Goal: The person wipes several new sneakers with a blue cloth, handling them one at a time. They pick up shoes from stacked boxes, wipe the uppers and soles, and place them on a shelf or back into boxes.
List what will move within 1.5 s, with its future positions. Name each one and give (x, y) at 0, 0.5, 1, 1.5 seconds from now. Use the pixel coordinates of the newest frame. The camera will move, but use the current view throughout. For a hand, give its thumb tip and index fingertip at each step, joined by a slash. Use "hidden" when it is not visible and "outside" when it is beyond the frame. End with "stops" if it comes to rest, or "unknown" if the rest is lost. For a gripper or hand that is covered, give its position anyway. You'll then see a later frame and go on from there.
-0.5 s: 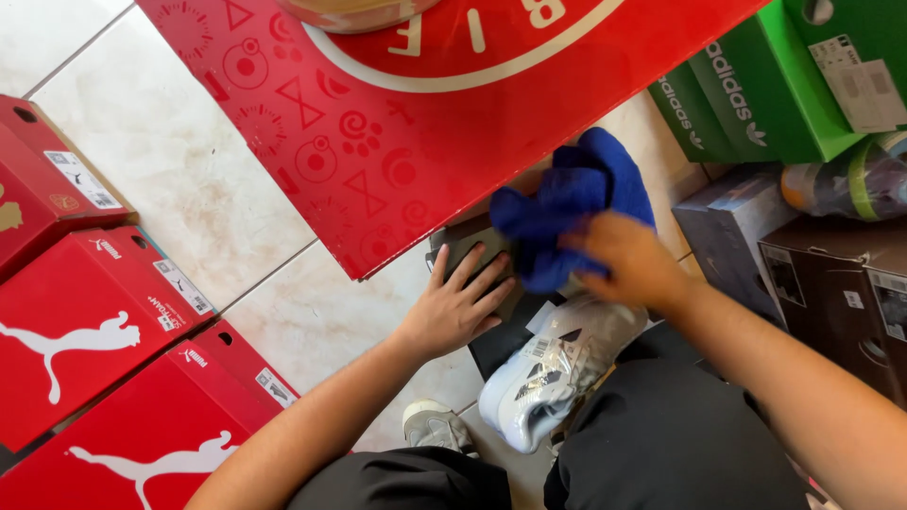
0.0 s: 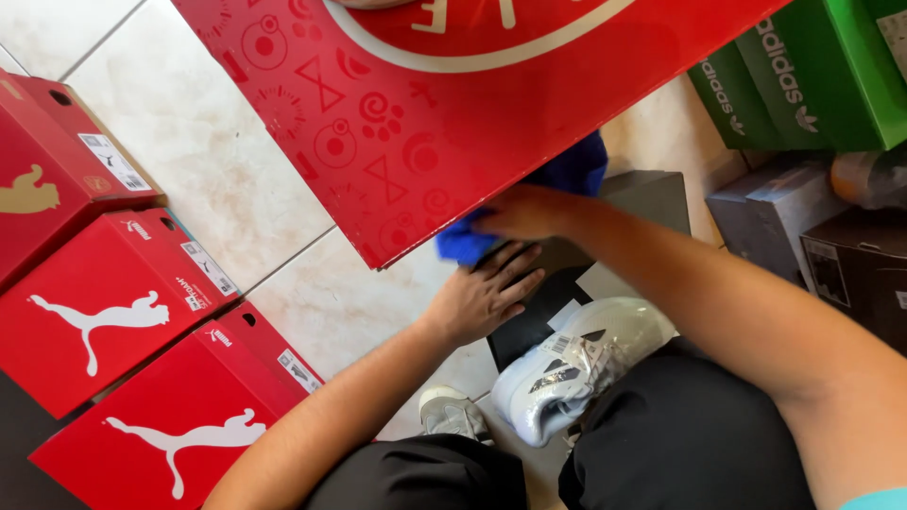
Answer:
blue cloth: (546, 184) (650, 144) (672, 220) (678, 217)
dark gray shoebox: (588, 262) (567, 231) (561, 214) (565, 193)
left hand: (523, 302)/(545, 270) (510, 290)/(525, 252) (514, 279)/(531, 243) (521, 278)/(531, 243)
right hand: (472, 231)/(469, 217) (659, 136)/(656, 144) (657, 185)/(654, 182) (714, 194)/(753, 180)

